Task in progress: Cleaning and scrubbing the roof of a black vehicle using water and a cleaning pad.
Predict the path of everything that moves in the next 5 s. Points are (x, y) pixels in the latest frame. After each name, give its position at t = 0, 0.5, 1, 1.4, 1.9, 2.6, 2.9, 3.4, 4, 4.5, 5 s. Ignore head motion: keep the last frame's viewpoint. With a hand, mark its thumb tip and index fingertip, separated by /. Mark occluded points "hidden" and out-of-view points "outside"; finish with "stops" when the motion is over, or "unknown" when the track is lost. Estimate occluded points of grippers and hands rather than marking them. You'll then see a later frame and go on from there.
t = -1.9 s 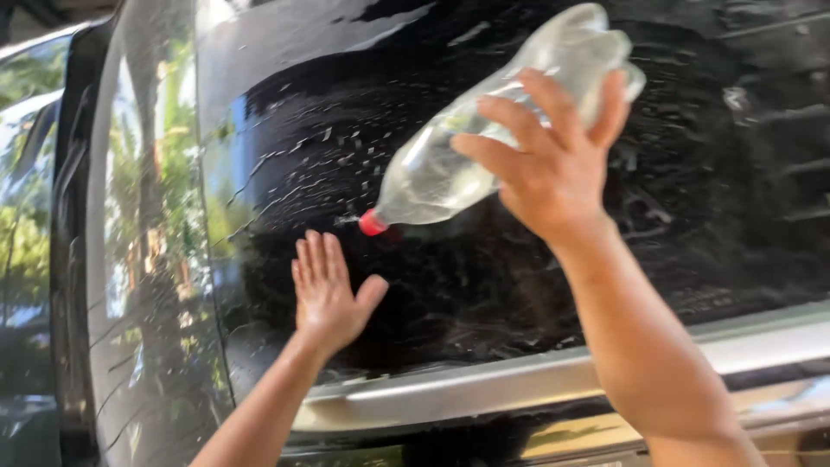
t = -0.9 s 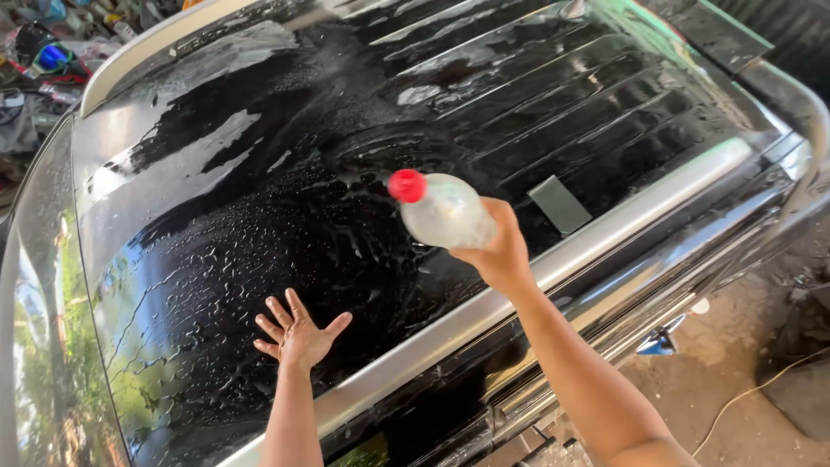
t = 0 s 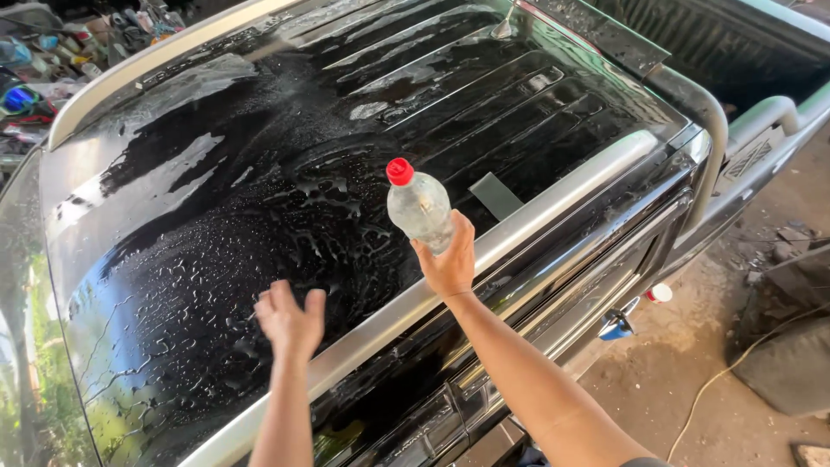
clear plastic bottle with red cap: (421, 210) (485, 151) (552, 115) (563, 121) (558, 116) (560, 119) (553, 140) stops
folded gray-green cleaning pad: (497, 197) (497, 197) (497, 197) (497, 197) (497, 197) (426, 219) (422, 255) (465, 305) (431, 202) (381, 187) (371, 189)
left hand: (318, 293)/(277, 285) (365, 283)/(341, 282) (361, 283)/(336, 280) (438, 217)/(422, 202) (470, 192)/(465, 187) (415, 230)/(400, 217) (401, 268)/(396, 259) (457, 316)/(448, 308) (263, 356)/(247, 367) (255, 357)/(246, 376) (266, 350)/(221, 351)
right hand: (415, 241)/(455, 212) (465, 187)/(501, 160) (536, 149)/(575, 125) (536, 159)/(586, 135) (533, 159)/(584, 135) (529, 160)/(585, 127) (535, 210)/(536, 191) (476, 318)/(465, 311) (434, 223)/(430, 189) (376, 214)/(374, 187) (370, 215)/(370, 185)

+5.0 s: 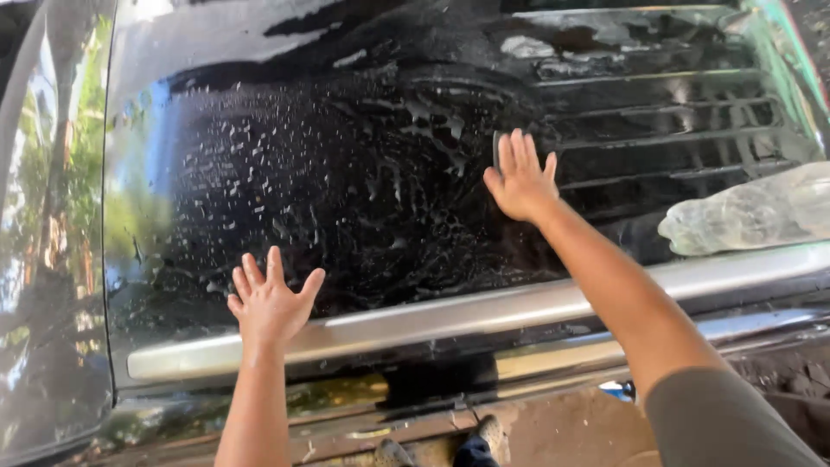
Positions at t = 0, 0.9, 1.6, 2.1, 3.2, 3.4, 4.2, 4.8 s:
clear plastic bottle with red cap: (755, 213) (755, 213) (755, 213) (755, 213) (755, 213) (755, 213) (755, 213) (785, 77)
folded gray-green cleaning pad: (502, 149) (506, 118) (486, 147) (506, 101) (429, 122) (479, 125) (557, 118) (545, 122)
left hand: (319, 273)/(271, 249) (308, 212)/(262, 181) (309, 209)/(263, 179) (311, 206)/(264, 176) (308, 208)/(261, 177) (308, 206)/(262, 175) (697, 209)/(708, 134) (808, 152)/(772, 82)
right hand: (487, 180)/(503, 143) (479, 147)/(501, 116) (482, 179)/(494, 140) (487, 135)/(508, 97) (438, 139)/(448, 114) (486, 147)/(486, 123) (571, 132)/(573, 106) (569, 139)/(556, 113)

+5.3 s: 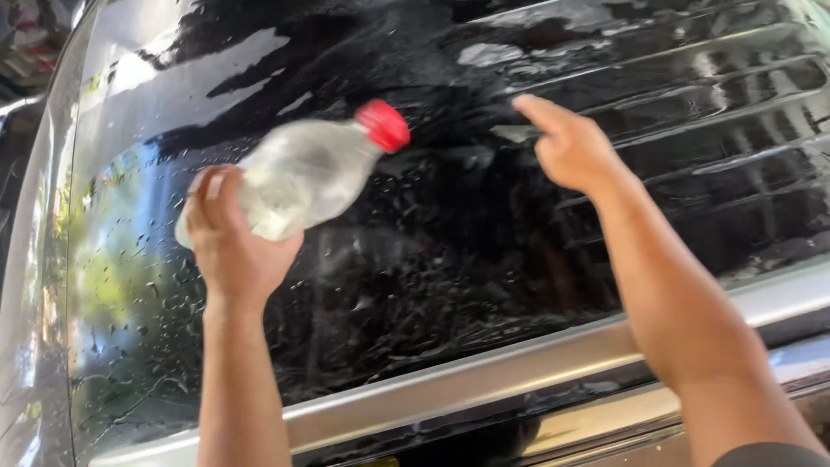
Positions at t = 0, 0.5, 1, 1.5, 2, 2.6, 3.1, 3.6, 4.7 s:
clear plastic bottle with red cap: (296, 175) (284, 246) (274, 250) (278, 252) (278, 248) (269, 243) (263, 239) (274, 229) (285, 193)
folded gray-green cleaning pad: (515, 132) hidden hidden hidden hidden hidden hidden (403, 146) (368, 145)
left hand: (299, 214)/(241, 169) (271, 252)/(277, 200) (270, 252)/(266, 201) (280, 255)/(279, 207) (270, 250)/(269, 204) (264, 250)/(266, 201) (258, 242)/(260, 203) (264, 243)/(259, 193) (236, 204)/(286, 198)
right hand: (546, 139)/(520, 103) (406, 222)/(409, 169) (407, 183)/(417, 137) (409, 135)/(427, 92) (414, 136)/(433, 95) (397, 209)/(396, 159) (395, 183)/(395, 134) (403, 142)/(393, 127) (359, 164)/(372, 153)

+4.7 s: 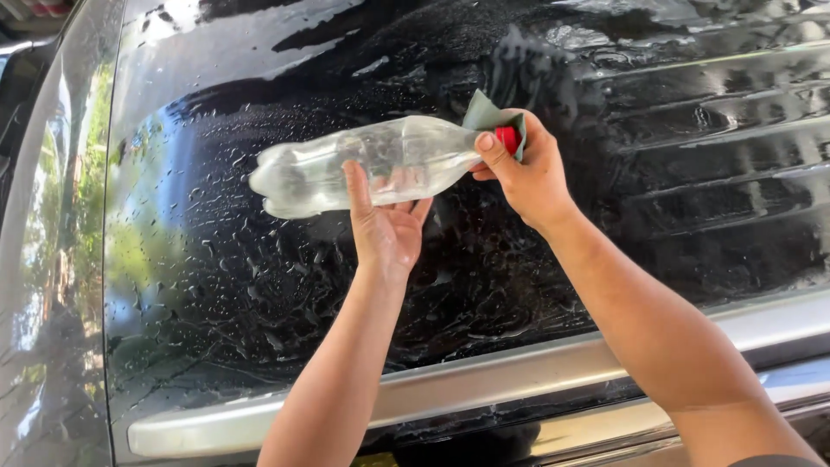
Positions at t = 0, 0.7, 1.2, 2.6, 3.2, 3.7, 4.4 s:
clear plastic bottle with red cap: (379, 162) (297, 149) (259, 152) (272, 148) (262, 159) (250, 166) (269, 163)
folded gray-green cleaning pad: (490, 117) (459, 95) hidden hidden (481, 44) (518, 21) (492, 168)
left hand: (349, 166)/(371, 168) (359, 172)/(325, 151) (340, 170)/(304, 147) (330, 167)/(318, 155) (327, 174)/(292, 157) (314, 171)/(283, 156) (338, 170)/(307, 156)
right hand: (484, 135)/(487, 126) (440, 123)/(460, 80) (452, 130)/(467, 85) (442, 159)/(437, 106) (474, 88)/(481, 50) (501, 48)/(521, 19) (496, 196)/(495, 151)

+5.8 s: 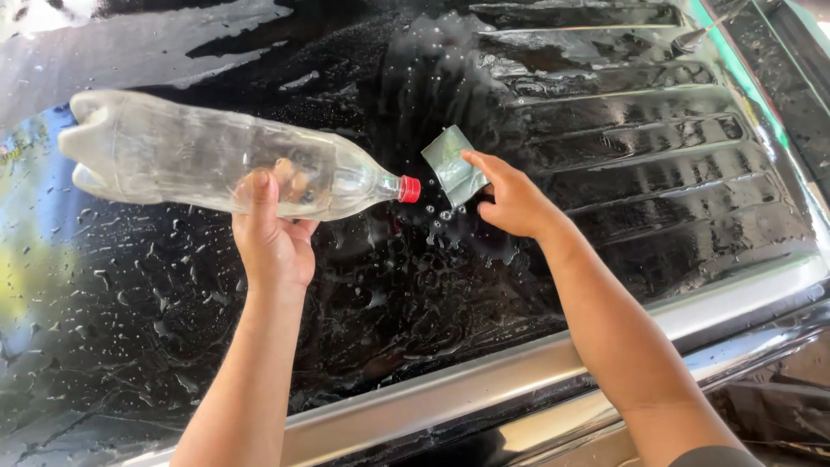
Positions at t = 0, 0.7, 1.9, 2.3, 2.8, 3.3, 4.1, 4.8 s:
clear plastic bottle with red cap: (233, 161) (233, 155) (227, 165) (228, 160) (224, 161) (228, 167) (110, 168) (156, 192)
folded gray-green cleaning pad: (455, 165) (427, 223) (483, 148) (498, 148) (506, 123) (424, 246) (343, 137) (323, 121)
left hand: (257, 175)/(263, 164) (268, 173)/(273, 164) (288, 189)/(265, 174) (286, 189)/(267, 177) (273, 184)/(276, 187) (274, 186)/(275, 187) (194, 170)/(170, 183) (133, 194)/(194, 181)
right hand: (475, 199)/(463, 151) (441, 233)/(425, 192) (468, 174)/(493, 135) (486, 183)/(505, 142) (485, 157)/(512, 124) (432, 251)/(434, 200) (346, 178)/(354, 126) (337, 169)/(334, 119)

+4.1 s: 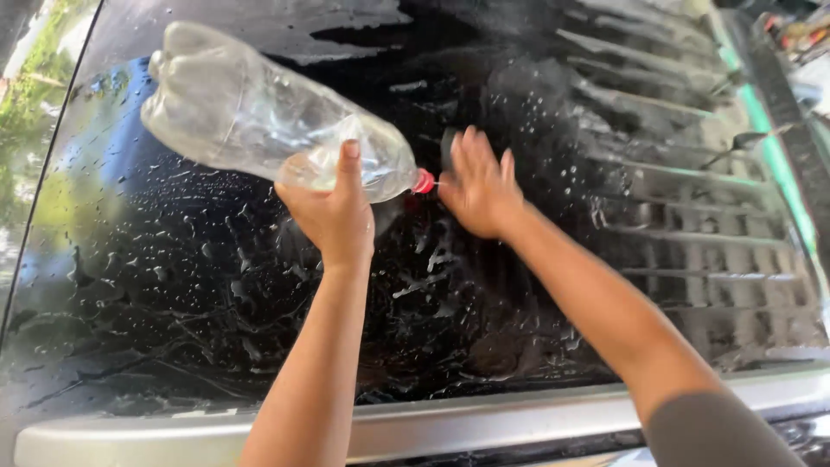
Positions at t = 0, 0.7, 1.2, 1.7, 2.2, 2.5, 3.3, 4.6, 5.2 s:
clear plastic bottle with red cap: (279, 119) (294, 152) (259, 154) (225, 127) (256, 126) (251, 127) (245, 125) (232, 118) (261, 124)
folded gray-green cleaning pad: (451, 147) (435, 126) (428, 99) (423, 99) (458, 79) (454, 125) (428, 185) hidden (451, 199)
left hand: (356, 143)/(313, 147) (286, 149)/(319, 150) (221, 163)/(255, 158) (292, 144)/(258, 155) (316, 141)/(280, 154) (312, 140)/(269, 147) (301, 131)/(272, 141) (297, 128)/(260, 143) (326, 131)/(292, 139)
right hand: (444, 185)/(462, 139) (435, 174)/(443, 127) (427, 137)/(436, 97) (415, 125)/(428, 88) (439, 106)/(460, 74) (458, 157)/(465, 116) (426, 195)/(433, 144) (391, 187)/(397, 136) (454, 200)/(457, 151)

